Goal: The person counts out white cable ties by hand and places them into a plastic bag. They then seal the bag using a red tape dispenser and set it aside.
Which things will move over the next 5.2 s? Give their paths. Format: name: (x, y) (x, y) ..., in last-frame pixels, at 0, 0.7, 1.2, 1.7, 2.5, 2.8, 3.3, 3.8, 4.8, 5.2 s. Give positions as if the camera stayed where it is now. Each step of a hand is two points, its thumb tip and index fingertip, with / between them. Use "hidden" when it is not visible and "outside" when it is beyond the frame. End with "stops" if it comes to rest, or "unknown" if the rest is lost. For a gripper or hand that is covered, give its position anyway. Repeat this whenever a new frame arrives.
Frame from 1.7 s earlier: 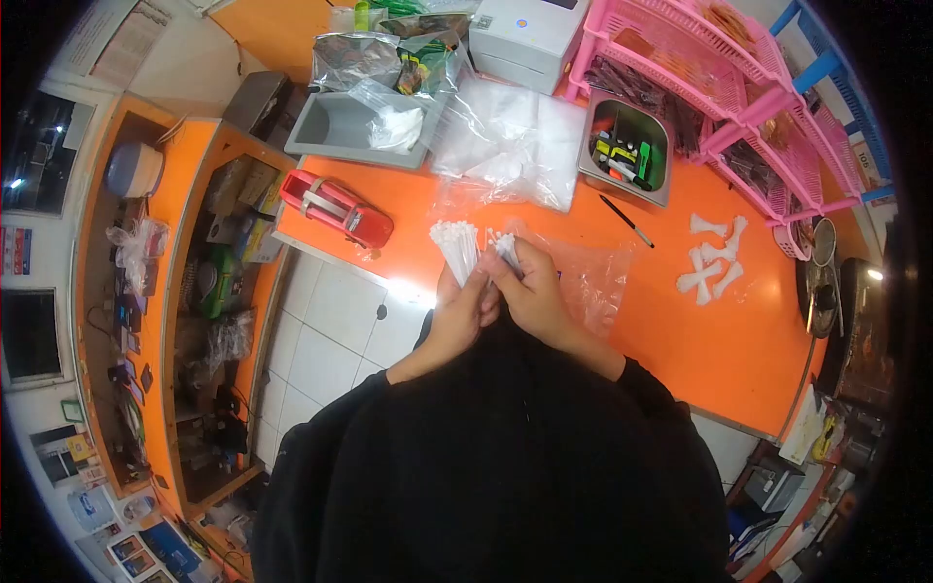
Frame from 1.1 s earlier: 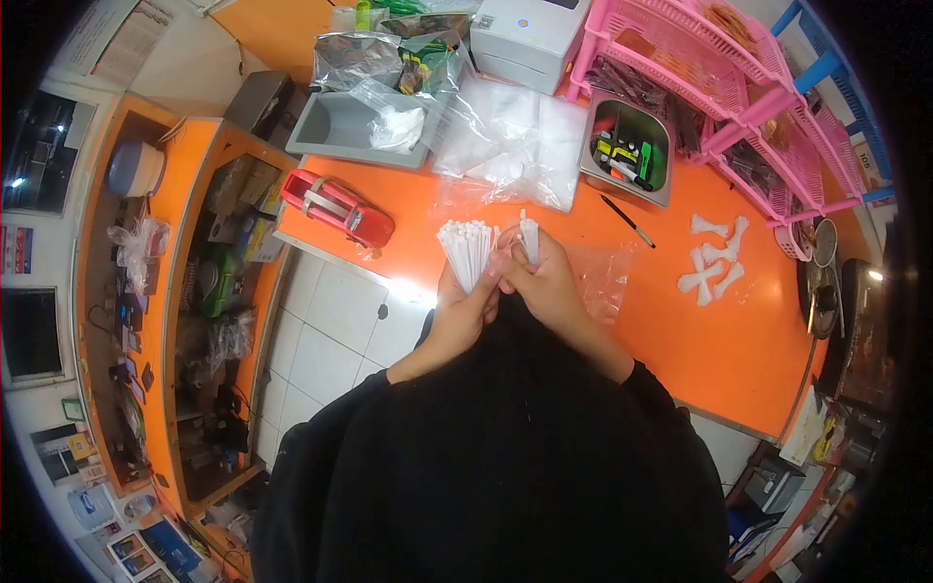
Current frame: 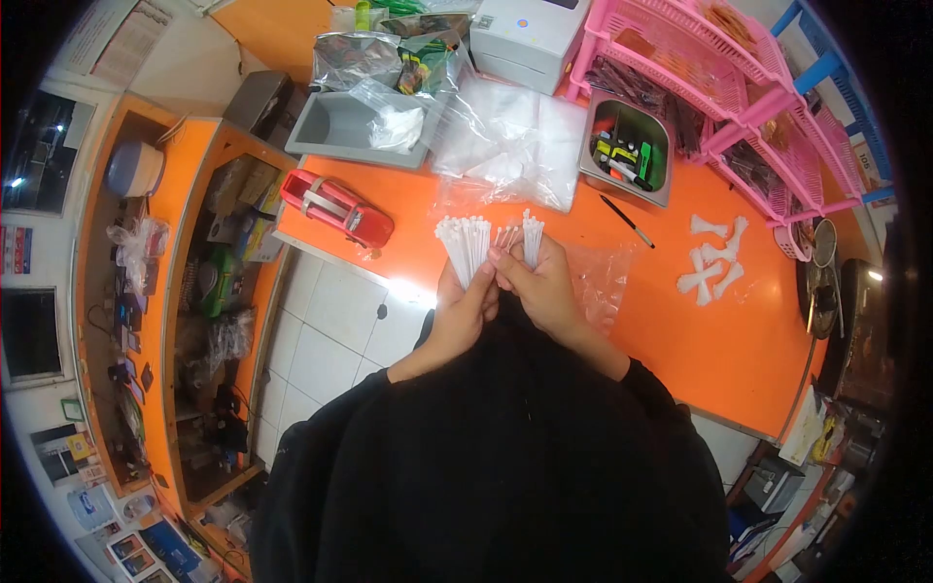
right hand: (497, 250)/(503, 249) (513, 241)/(502, 256) (514, 241)/(511, 246) (504, 249)/(506, 252) (497, 250)/(501, 241) stops

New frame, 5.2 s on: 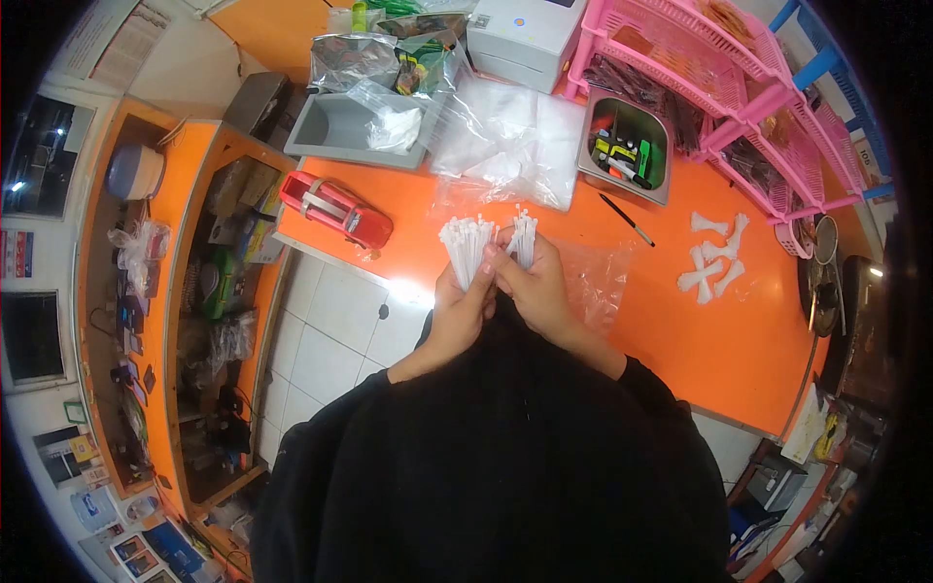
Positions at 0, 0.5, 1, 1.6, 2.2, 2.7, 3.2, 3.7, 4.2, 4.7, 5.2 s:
bunch of white cable ties: (523, 248) (518, 251) (548, 238) (532, 241) (537, 240) (539, 240) (533, 241) (517, 245) (546, 233) (536, 241) (536, 242)
right hand: (492, 251)/(496, 247) (493, 256)/(494, 251) (525, 238)/(516, 236) (500, 243)/(503, 241) (502, 242)/(504, 239) (504, 244)/(506, 244) (499, 243)/(499, 247) (500, 248)/(487, 242) (531, 232)/(518, 239) (504, 243)/(503, 241) (500, 247)/(504, 246)

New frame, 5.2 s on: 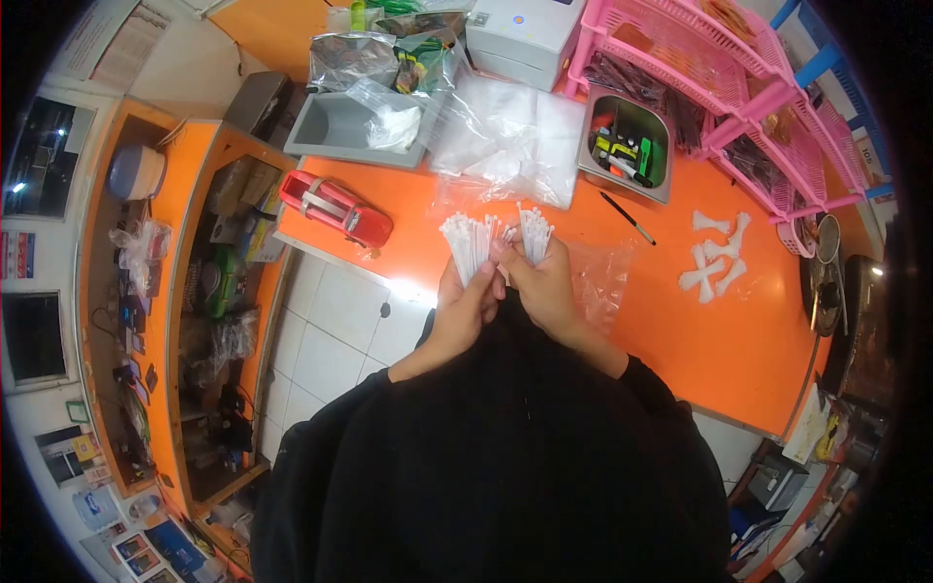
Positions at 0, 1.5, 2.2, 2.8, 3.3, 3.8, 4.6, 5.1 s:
bunch of white cable ties: (535, 240) (536, 240) (533, 241) (533, 240) (527, 243) (528, 243) (518, 244) (561, 220)
left hand: (490, 260)/(491, 253) (489, 261)/(488, 251) (492, 261)/(487, 247) (493, 263)/(489, 245) (491, 262)/(487, 243) (481, 261)/(477, 240) (476, 257)/(472, 237) (471, 252)/(473, 248)
right hand: (499, 246)/(503, 245) (503, 242)/(503, 243) (503, 254)/(506, 240) (505, 242)/(503, 239) (492, 251)/(499, 245) (497, 247)/(498, 238) (492, 249)/(492, 247) (548, 210)/(536, 235)

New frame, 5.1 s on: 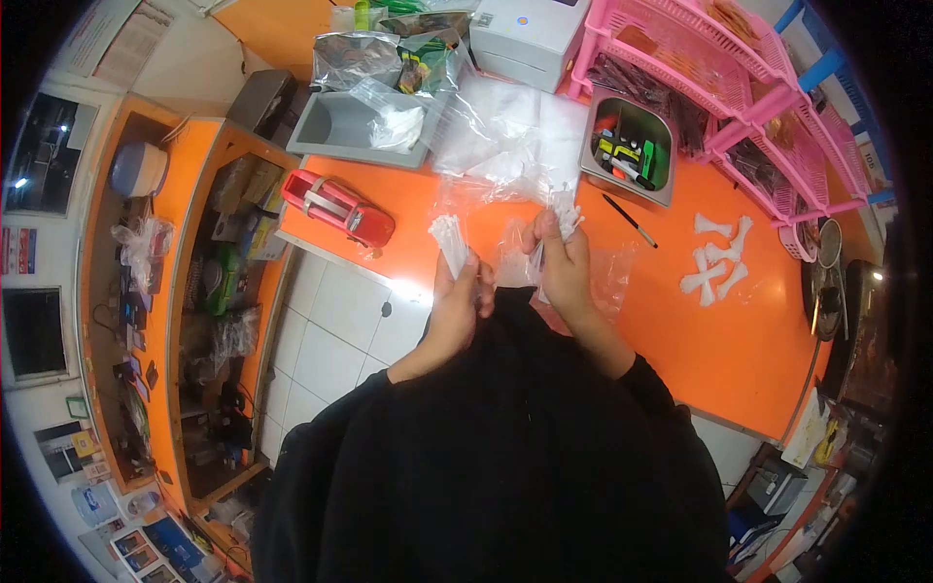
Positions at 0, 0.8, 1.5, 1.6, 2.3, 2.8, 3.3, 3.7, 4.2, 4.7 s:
bunch of white cable ties: (563, 223) (531, 240) (532, 243) (531, 242) (530, 242) (528, 244) (527, 245) (510, 251) (549, 229) (536, 241)
left hand: (473, 253)/(474, 250) (486, 261)/(488, 250) (485, 260)/(491, 249) (487, 260)/(493, 247) (486, 261)/(488, 248) (487, 263)/(495, 239) (489, 264)/(489, 244) (475, 260)/(480, 244) (481, 259)/(481, 246) (487, 261)/(484, 241)
right hand: (551, 212)/(537, 237) (499, 244)/(501, 246) (497, 251)/(505, 247) (496, 250)/(502, 244) (494, 254)/(504, 246) (497, 248)/(499, 248) (493, 251)/(497, 252) (487, 256)/(485, 248) (538, 217)/(526, 239) (500, 245)/(505, 241)

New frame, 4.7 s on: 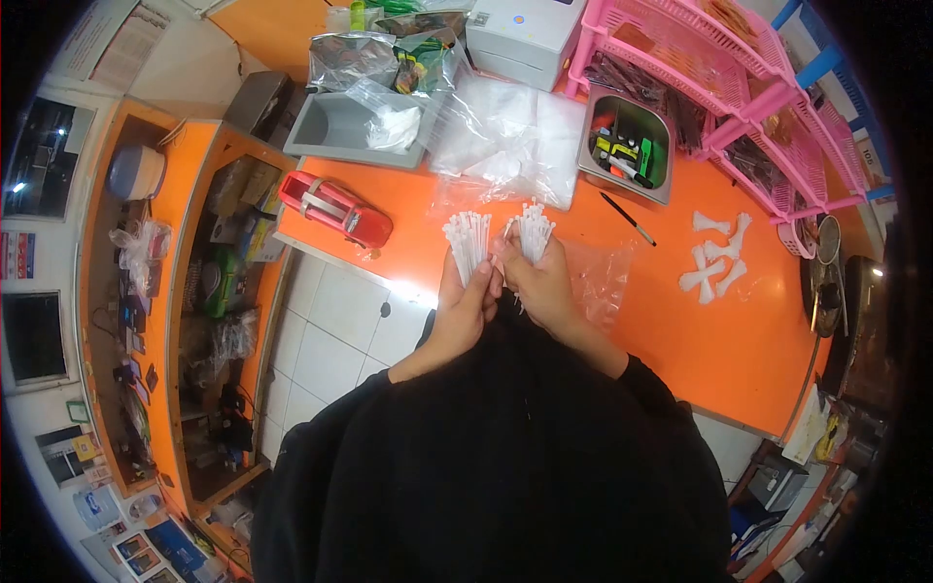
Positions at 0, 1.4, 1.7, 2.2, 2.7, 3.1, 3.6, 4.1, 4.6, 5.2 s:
bunch of white cable ties: (534, 240) (520, 247) (523, 244) (523, 243) (523, 243) (493, 253) (560, 225) (528, 238) (525, 239) (519, 242)
left hand: (485, 262)/(482, 242) (479, 257)/(480, 241) (488, 257)/(488, 240) (484, 257)/(482, 240) (485, 263)/(484, 241) (468, 257)/(474, 240) (466, 255)/(472, 249) (482, 261)/(476, 243) (487, 263)/(479, 245) (488, 267)/(483, 244)
right hand: (498, 245)/(502, 241) (486, 258)/(495, 248) (489, 248)/(494, 242) (490, 249)/(495, 241) (489, 247)/(492, 243) (479, 252)/(481, 240) (545, 209)/(536, 228) (496, 241)/(497, 231) (493, 245)/(494, 239) (484, 254)/(491, 247)

